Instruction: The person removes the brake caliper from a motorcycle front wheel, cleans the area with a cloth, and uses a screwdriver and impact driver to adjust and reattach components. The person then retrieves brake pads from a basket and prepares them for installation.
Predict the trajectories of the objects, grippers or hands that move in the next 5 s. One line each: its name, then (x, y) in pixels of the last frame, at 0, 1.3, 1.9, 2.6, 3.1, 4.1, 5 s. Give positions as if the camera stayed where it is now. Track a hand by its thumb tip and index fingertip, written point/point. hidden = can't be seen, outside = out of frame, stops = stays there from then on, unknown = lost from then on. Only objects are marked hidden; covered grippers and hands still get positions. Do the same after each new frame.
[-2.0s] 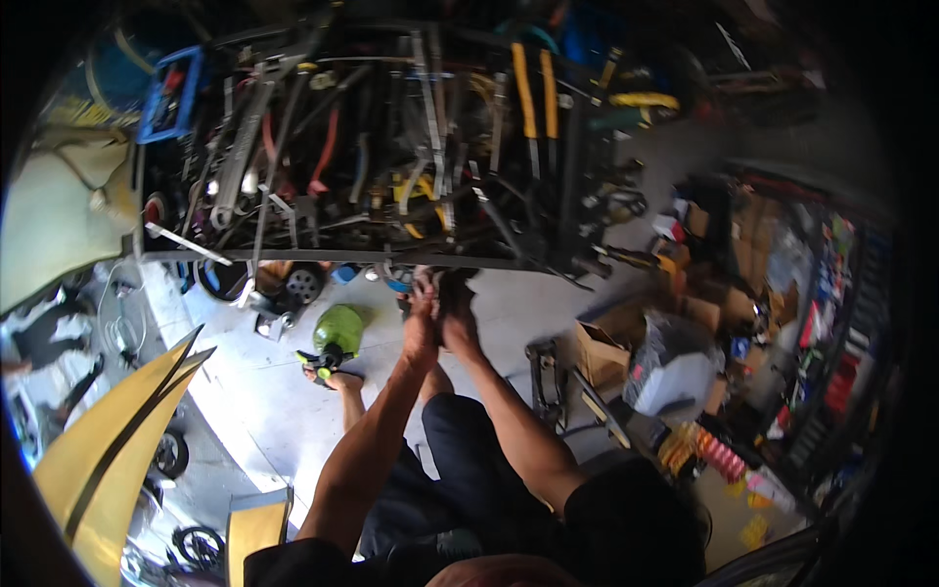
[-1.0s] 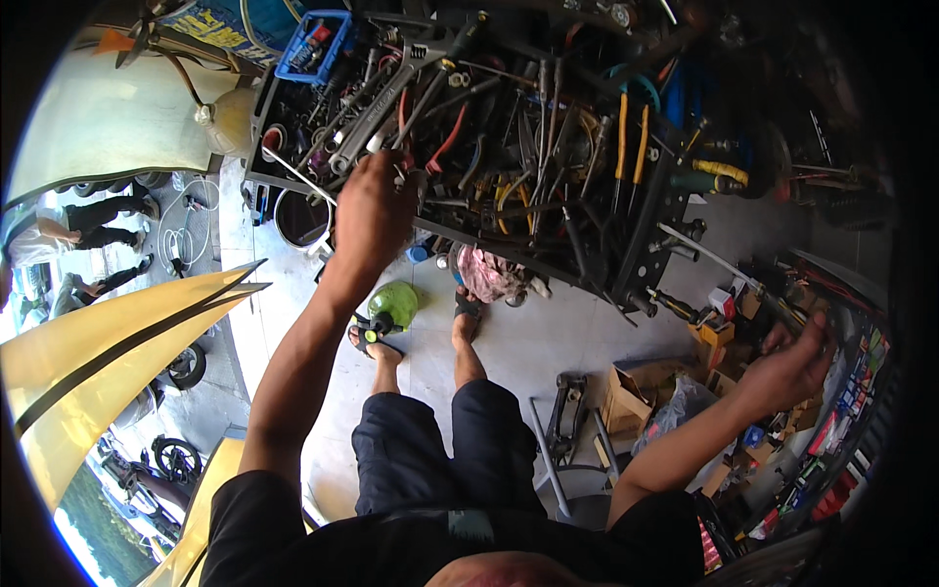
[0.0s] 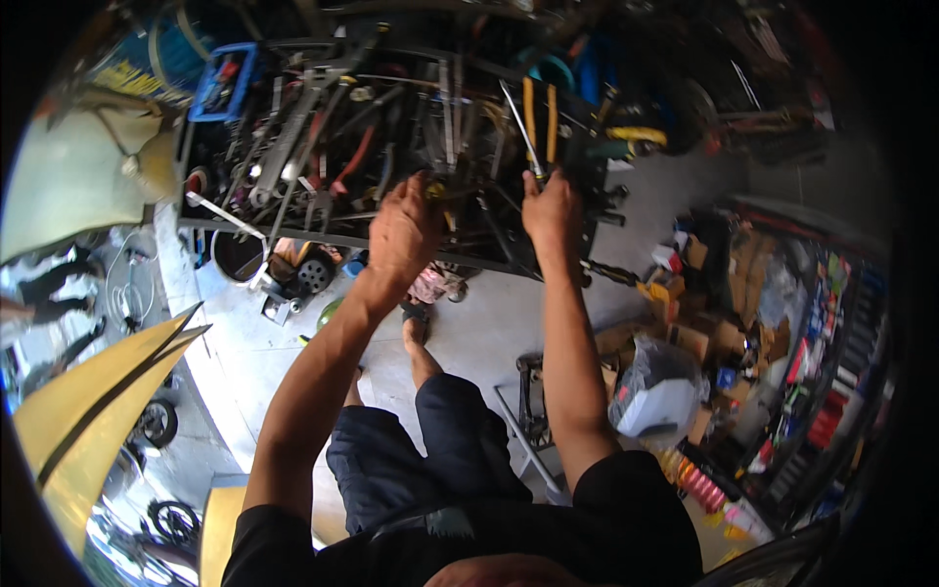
long screwdriver with black and yellow handle: (531, 154) (206, 525) (138, 408) (146, 339) (157, 347) (136, 404) (134, 404)
yellow-handled pliers: (437, 198) (219, 496) (161, 423) (147, 344) stops
left hand: (439, 210)/(426, 181) (212, 519)/(216, 517) (156, 451)/(154, 451) (149, 401)/(150, 398) (150, 413)/(145, 408) (137, 423)/(129, 410) (135, 412)/(133, 407)
right hand: (530, 176)/(545, 185) (195, 513)/(190, 520) (139, 417)/(146, 409) (148, 339)/(146, 334) (159, 349)/(158, 344) (134, 405)/(140, 403) (129, 401)/(136, 405)

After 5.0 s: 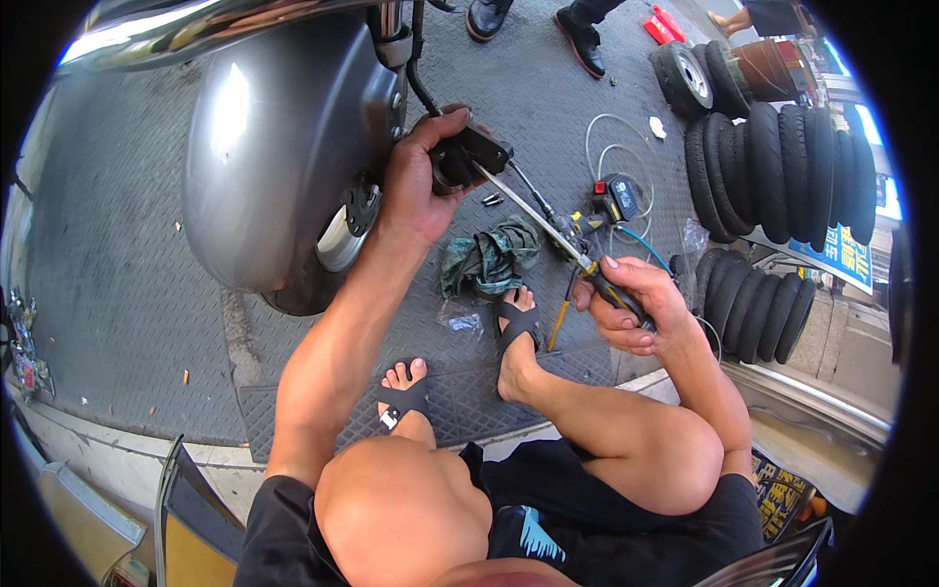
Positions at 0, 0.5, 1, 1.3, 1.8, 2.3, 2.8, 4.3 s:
long screwdriver with black and yellow handle: (575, 257) (541, 262) (520, 266) (524, 253) (531, 245) (509, 252) (503, 250) hidden
brake caliper with black bracket: (464, 156) (457, 162) (468, 164) (472, 161) (467, 160) (467, 164) (462, 162) (496, 138)
left hand: (448, 114)/(463, 110) (440, 121)/(463, 116) (450, 129)/(460, 121) (460, 129)/(460, 121) (453, 121)/(463, 121) (460, 125)/(465, 130) (459, 122)/(467, 131) (498, 176)/(450, 124)
right hand: (609, 252)/(582, 306) (573, 259)/(567, 301) (542, 267)/(551, 321) (540, 264)/(562, 311) (548, 234)/(563, 288) (524, 261)/(544, 312) (519, 264)/(536, 306) (525, 144)/(512, 132)

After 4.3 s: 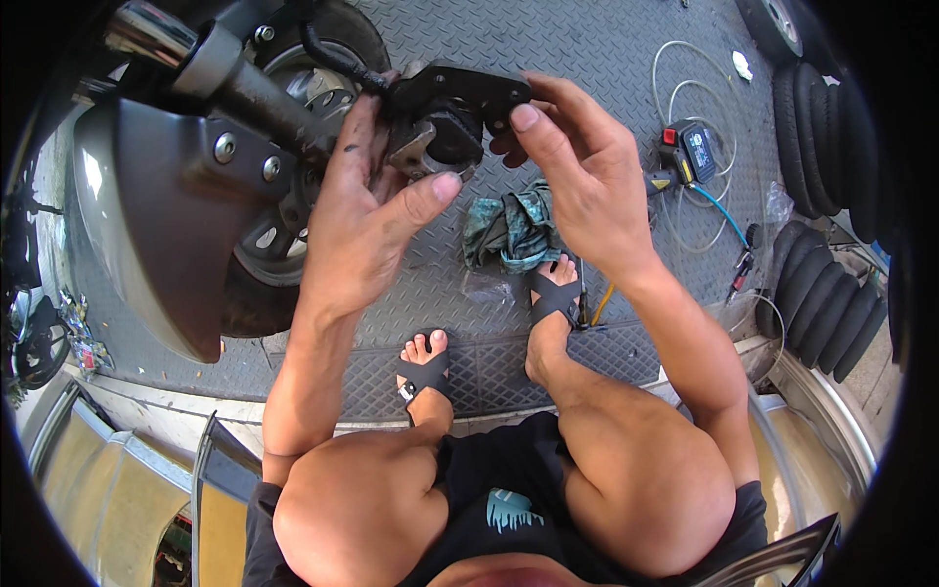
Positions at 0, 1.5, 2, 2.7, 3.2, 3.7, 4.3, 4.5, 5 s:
brake caliper with black bracket: (448, 117) (455, 111) (434, 109) (436, 122) (441, 113) (437, 107) (398, 73) stops
dark green cloth: (511, 229) (511, 229) (511, 229) (511, 229) (511, 229) (511, 229) (525, 225) (524, 249) (464, 245)
left hand: (462, 179)/(407, 86) (455, 180)/(384, 80) (439, 189)/(406, 89) (442, 191)/(388, 84) (447, 189)/(376, 89) (430, 175)/(382, 96) (479, 250)/(427, 149) (487, 245)/(484, 198) (429, 236)/(484, 230)
right hand: (515, 112)/(505, 86) (511, 98)/(500, 72) (499, 91)/(500, 64) (471, 152)/(479, 78) (469, 124)/(471, 90) (484, 118)/(481, 90) (565, 222)/(573, 215) (541, 239)/(543, 229) (459, 299)/(476, 232)

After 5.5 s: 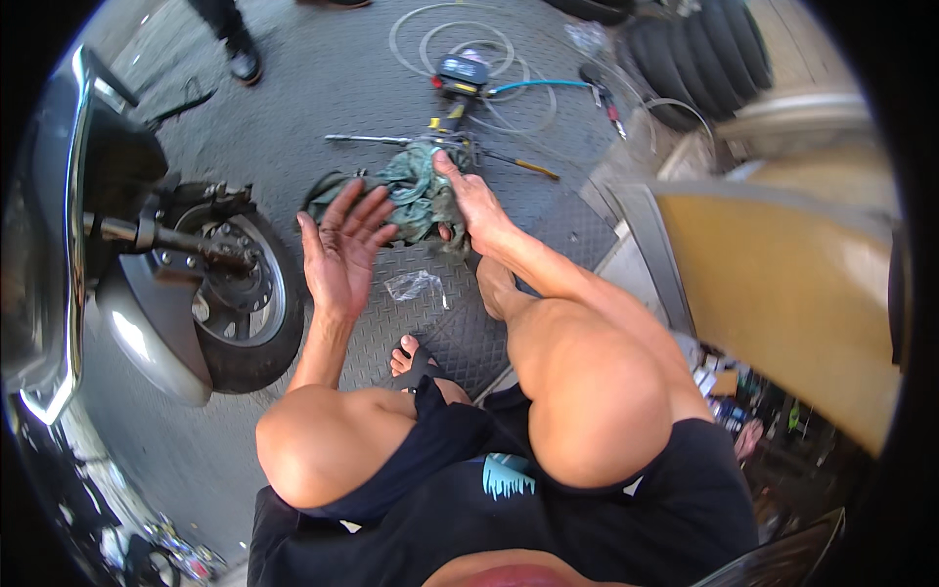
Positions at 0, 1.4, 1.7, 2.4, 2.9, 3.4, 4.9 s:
yellow plastic door curtain: (770, 301) (818, 319) (829, 340) (807, 339) stops
left hand: (308, 211)/(367, 177) (565, 211)/(589, 201) (705, 350)/(708, 343) (653, 362)/(653, 360) (676, 372)/(676, 349) (679, 394)/(678, 375) (650, 394)/(642, 384)
right hand: (438, 158)/(431, 206) (707, 367)/(707, 373) (716, 346)/(719, 344) (599, 451)/(602, 456) (760, 465)/(762, 464) (797, 389)/(800, 387) (788, 408)/(792, 405)

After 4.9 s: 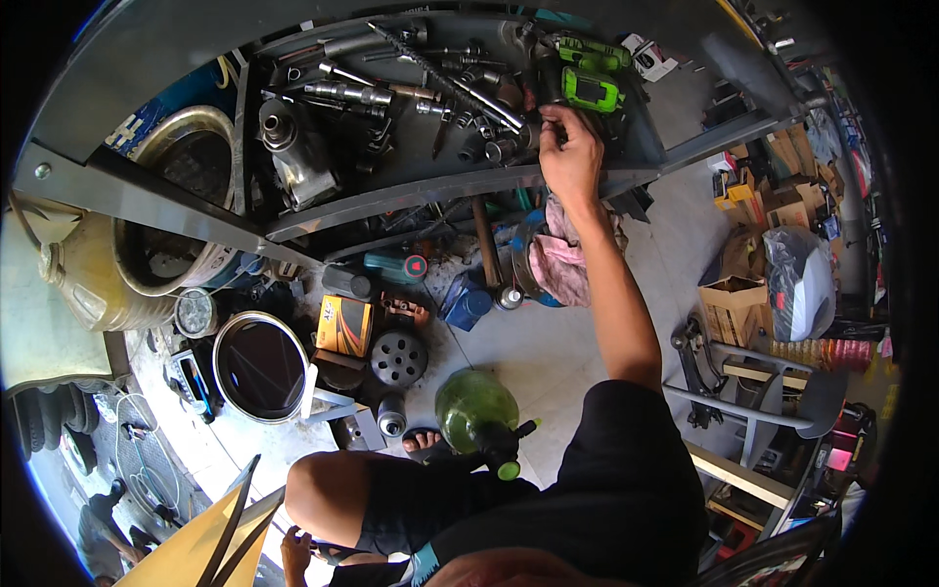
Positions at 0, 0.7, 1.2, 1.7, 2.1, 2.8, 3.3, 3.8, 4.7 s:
screwdriver bit in chrome socket: (559, 132) hidden hidden outside outside hidden hidden outside outside
left hand: (308, 535)/(303, 529) (303, 531)/(287, 518) (259, 569)/(246, 555) outside outside outside outside outside outside
right hand: (551, 123)/(546, 107) (475, 110)/(454, 99) (244, 538)/(228, 534) outside outside outside outside outside outside

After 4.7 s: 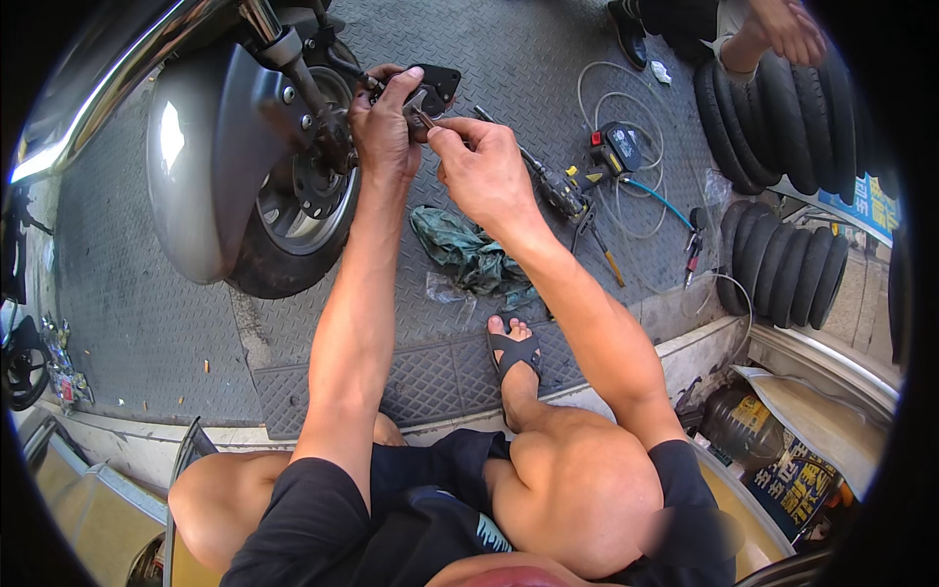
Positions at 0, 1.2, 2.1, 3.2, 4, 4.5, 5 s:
brake caliper with black bracket: (425, 100) (411, 110) (413, 118) (415, 119) (413, 121) (406, 122) (397, 118)
screwdriver bit in chrome socket: (428, 122) hidden (438, 127) (438, 135) (452, 113) (483, 149) (458, 153)
left hand: (414, 72)/(401, 71) (407, 86)/(392, 83) (411, 88)/(398, 87) (410, 91)/(396, 88) (409, 87)/(396, 88) (395, 86)/(395, 88) (385, 80)/(391, 84)
right hand: (440, 135)/(431, 135) (422, 132)/(425, 148) (442, 126)/(455, 135) (431, 130)/(440, 153) (433, 108)/(456, 111) (467, 146)/(480, 141) (442, 157)/(453, 143)

